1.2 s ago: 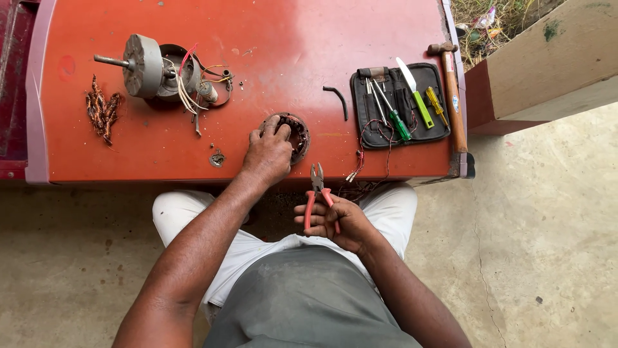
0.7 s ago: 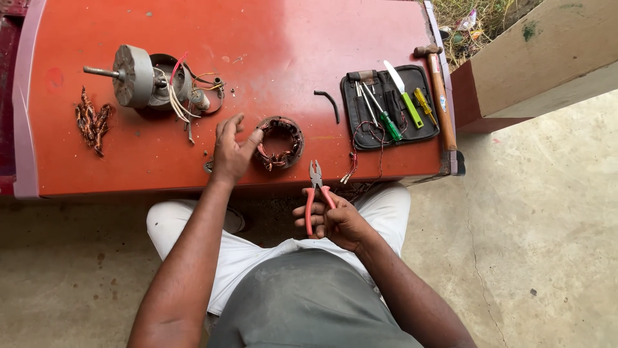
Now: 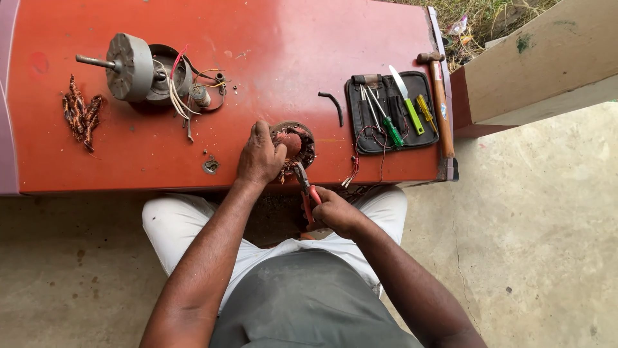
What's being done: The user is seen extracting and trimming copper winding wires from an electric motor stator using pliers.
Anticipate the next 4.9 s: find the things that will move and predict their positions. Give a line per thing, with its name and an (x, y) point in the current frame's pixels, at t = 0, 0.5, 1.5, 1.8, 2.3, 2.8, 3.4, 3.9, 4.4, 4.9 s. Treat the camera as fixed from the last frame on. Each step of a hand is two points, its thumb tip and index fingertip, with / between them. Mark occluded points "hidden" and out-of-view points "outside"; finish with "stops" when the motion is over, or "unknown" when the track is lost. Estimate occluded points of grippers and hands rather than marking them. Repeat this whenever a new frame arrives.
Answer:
round motor stator with copper windings: (291, 147) (295, 150) (287, 138) (286, 135) (285, 139) (282, 135) (285, 134) (288, 143) (285, 141) (282, 134)
red-handled pliers: (307, 189) (305, 184) (293, 169) (294, 165) (291, 169) (295, 176) (295, 173) (297, 176) (294, 169) (303, 199)
left hand: (278, 143)/(266, 131) (289, 150)/(277, 133) (290, 129)/(280, 116) (287, 123)/(275, 127) (287, 128)/(273, 130) (279, 117)/(269, 125) (280, 121)/(271, 129) (291, 136)/(278, 134) (283, 131)/(274, 133) (280, 117)/(274, 121)
right hand: (316, 217)/(302, 203) (307, 209)/(302, 198) (293, 187)/(288, 180) (288, 179)/(290, 183) (280, 178)/(283, 185) (286, 185)/(293, 193) (292, 189)/(291, 192) (292, 190)/(293, 192) (295, 181)/(294, 179) (294, 206)/(304, 212)

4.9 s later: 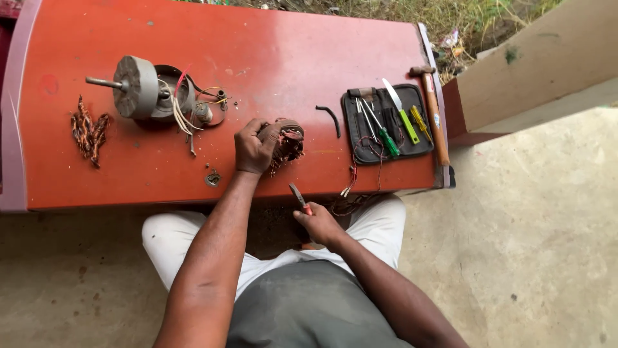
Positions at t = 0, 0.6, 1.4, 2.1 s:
red-handled pliers: (304, 206) (322, 150) stops
left hand: (280, 125)/(274, 130) (265, 118)/(266, 134) (264, 120)/(267, 134) (259, 119)/(263, 132)
right hand: (296, 212)/(306, 218) (313, 157)/(318, 140) (288, 155)/(288, 150) (283, 161)/(277, 157)

